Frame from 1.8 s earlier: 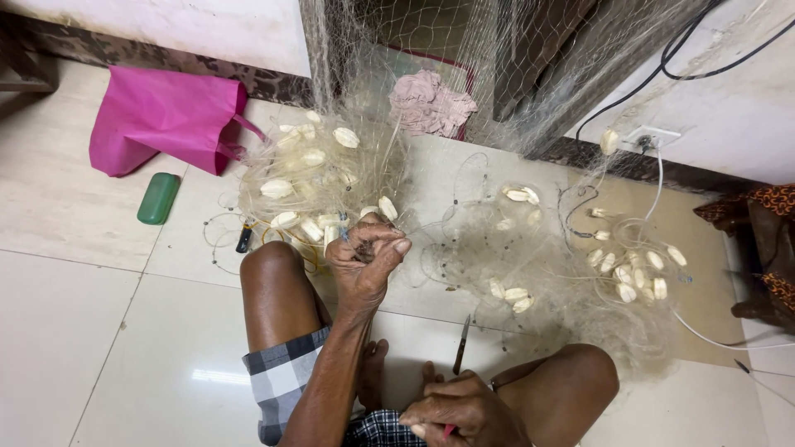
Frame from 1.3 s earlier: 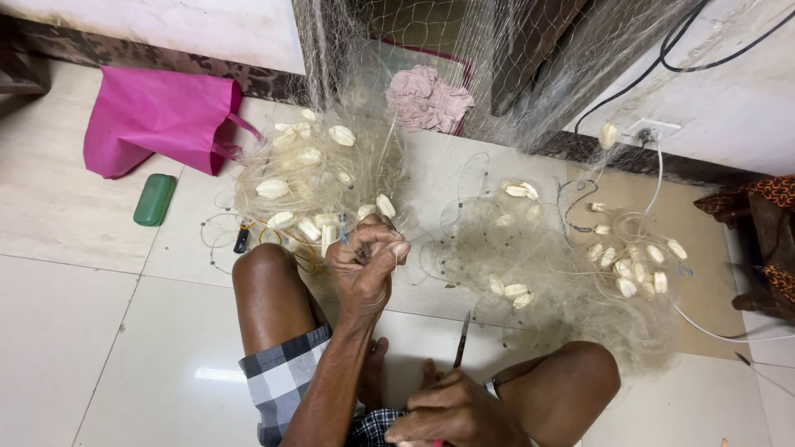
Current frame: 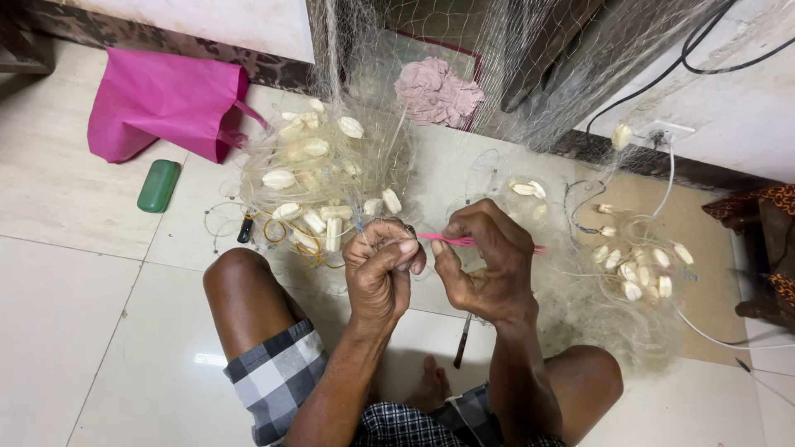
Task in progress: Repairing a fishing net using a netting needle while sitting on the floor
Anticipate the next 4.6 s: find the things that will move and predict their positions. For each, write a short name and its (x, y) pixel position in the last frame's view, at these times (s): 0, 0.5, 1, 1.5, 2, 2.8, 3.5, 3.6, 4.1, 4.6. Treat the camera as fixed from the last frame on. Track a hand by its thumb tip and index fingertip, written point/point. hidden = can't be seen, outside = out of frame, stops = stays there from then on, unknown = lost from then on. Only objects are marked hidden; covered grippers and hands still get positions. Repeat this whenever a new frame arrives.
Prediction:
pink netting needle: (470, 242) (446, 241) (438, 246) (443, 243) (450, 213) (510, 337) hidden hidden hidden hidden
nylon fishing net with floats: (370, 187) (369, 186) (370, 185) (368, 181) (370, 178) (368, 181) (377, 180) (378, 179) (380, 179) (385, 178)
left hand: (410, 248)/(406, 240) (422, 254)/(420, 247) (435, 255)/(435, 245) (446, 247)/(444, 238) (437, 229)/(442, 224) (411, 246)/(406, 242) (403, 250)/(400, 244) (406, 252)/(402, 245) (402, 254)/(407, 238) (408, 252)/(417, 241)
right hand: (438, 234)/(446, 238) (440, 239)/(448, 241) (442, 255)/(446, 246) (432, 244)/(439, 235) (422, 235)/(411, 237) (476, 334)/(478, 300) (500, 430)/(484, 415) (488, 423)/(471, 412) (426, 397)/(413, 387) (407, 394)/(393, 390)

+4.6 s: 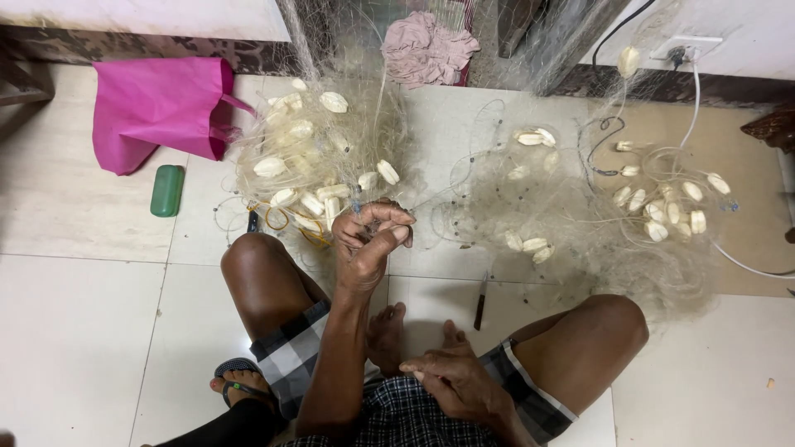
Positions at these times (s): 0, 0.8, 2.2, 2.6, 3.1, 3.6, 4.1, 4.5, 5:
pink netting needle: hidden hidden (495, 343) (469, 323) (463, 280) (467, 279) (464, 273) (460, 274) (462, 291)
nylon fishing net with floats: (363, 160) (358, 162) (343, 161) (352, 154) (356, 158) (361, 160) (361, 159) (355, 156) (352, 154)
left hand: (399, 234)/(406, 222) (404, 222)/(403, 221) (388, 210)/(405, 210) (408, 215)/(430, 215) (402, 207)/(420, 209) (386, 204)/(402, 202) (375, 203)/(391, 203) (425, 228)/(429, 201) (398, 217)/(406, 209)
right hand: (421, 373)/(406, 371) (416, 370)/(396, 368) (508, 312)/(498, 304) (503, 283)/(474, 258) (523, 232)/(517, 243) (514, 236)/(515, 248) (508, 229)/(509, 238) (508, 235)/(509, 244) (504, 249)/(480, 253)

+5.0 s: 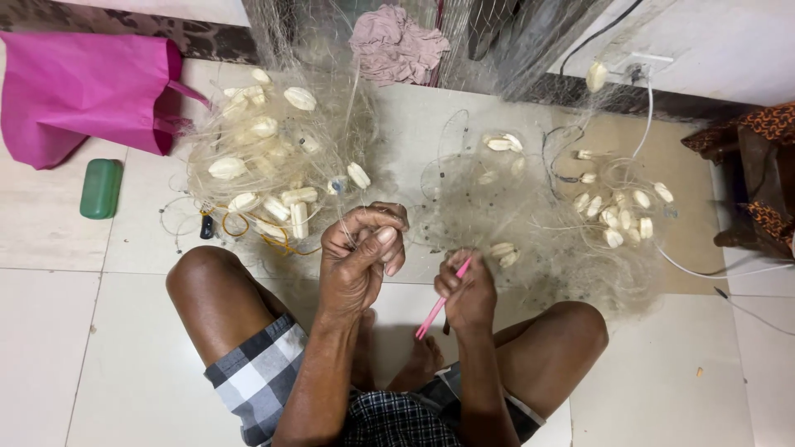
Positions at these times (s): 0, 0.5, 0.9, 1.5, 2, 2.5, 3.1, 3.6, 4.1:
pink netting needle: (443, 298) hidden hidden hidden hidden hidden (398, 359) stops
small knife with dark handle: (447, 327) (456, 296) (459, 285) (439, 299) (453, 282) (445, 290) (474, 327) (453, 350) (448, 292)
nylon fishing net with floats: (337, 160) (334, 154) (346, 159) (334, 159) (325, 163) (359, 168) (341, 170) (327, 167) (324, 172)
left hand: (388, 230)/(396, 222) (395, 259)/(399, 243) (384, 247)/(394, 224) (392, 256)/(398, 238) (390, 255)/(402, 245) (408, 274)/(417, 262) (378, 242)/(387, 242) (423, 277)/(398, 235) (446, 292)/(413, 242)
right hand: (484, 254)/(459, 258) (428, 276)/(439, 274) (433, 303)/(456, 300) (439, 297)/(444, 303) (448, 284)/(437, 287) (399, 276)/(416, 257) (415, 305)/(416, 302) (423, 323)/(420, 307) (466, 259)/(441, 255)

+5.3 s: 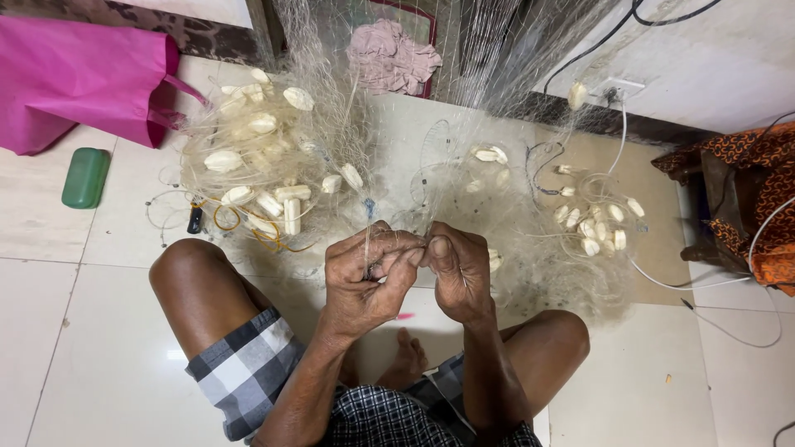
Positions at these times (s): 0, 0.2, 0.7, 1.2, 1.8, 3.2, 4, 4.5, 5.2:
nylon fishing net with floats: (329, 161) (330, 161) (331, 162) (332, 162) (332, 166) (319, 165) (323, 164) (349, 167) (361, 164)
left hand: (417, 249)/(426, 248) (417, 251)/(425, 253) (414, 256)/(418, 258) (416, 255)/(420, 258) (364, 215)/(381, 208) (326, 222)/(355, 197) (331, 228)/(362, 199) (363, 241)/(398, 212) (343, 221)/(373, 193)
right hand: (439, 241)/(422, 269) (438, 239)/(423, 272) (436, 240)/(423, 275) (435, 240)/(423, 277) (423, 251)/(411, 282) (385, 322)/(378, 309) (394, 298)/(390, 297) (491, 229)/(473, 213) (500, 249)/(454, 223)

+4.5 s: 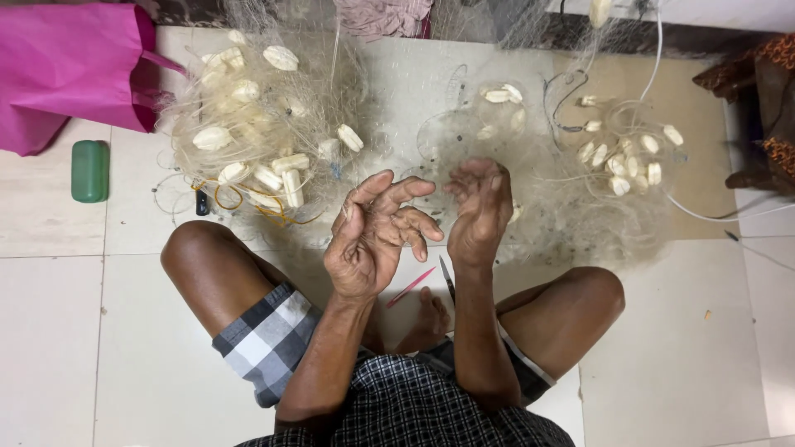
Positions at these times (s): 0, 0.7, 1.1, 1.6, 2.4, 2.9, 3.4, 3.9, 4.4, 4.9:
nylon fishing net with floats: (325, 125) (342, 120) (339, 121) (337, 123) (323, 125) (318, 125) (324, 125) (322, 125) stops
left hand: (353, 208)/(387, 171) (330, 188)/(359, 151) (299, 187)/(333, 170) (332, 214)/(340, 206) (293, 216)/(307, 219) (330, 224)/(344, 231) (336, 217)/(348, 220) (336, 232)/(347, 229) (322, 224)/(337, 223) (322, 231)/(334, 230)
right hand: (501, 177)/(480, 161) (512, 199)/(458, 175) (436, 204)/(433, 202) (471, 203)/(468, 202) (420, 214)/(420, 220) (446, 189)/(444, 152) (476, 208)/(468, 206) (529, 233)/(525, 231) (541, 232)/(539, 230) (526, 235)/(527, 233)

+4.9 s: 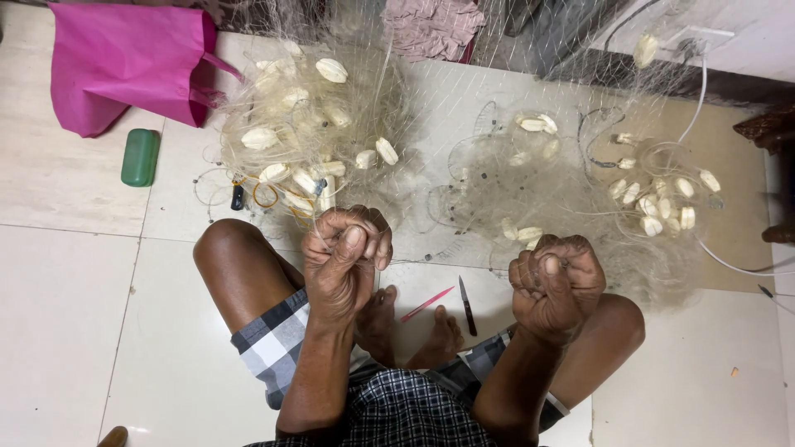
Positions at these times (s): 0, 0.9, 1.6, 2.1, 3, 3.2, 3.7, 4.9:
small knife with dark handle: (467, 307) (467, 307) (467, 307) (467, 307) (467, 303) (468, 302) (468, 307) (464, 260)
nylon fishing net with floats: (364, 137) (364, 134) (368, 134) (371, 130) (361, 127) (357, 125) (337, 130) (343, 134)
left hand: (357, 232)/(368, 233) (350, 227)/(361, 227) (337, 220)/(348, 223) (325, 211)/(337, 219) (317, 200)/(329, 207) (315, 201)/(327, 208) (313, 209)/(329, 214) (313, 217)/(326, 223)
right hand: (552, 258)/(553, 256) (532, 252)/(532, 250) (504, 246)/(504, 247) (478, 222)/(477, 218) (465, 311)/(472, 303) (471, 298)/(477, 298) (464, 295)/(468, 298) (471, 265)/(452, 266)

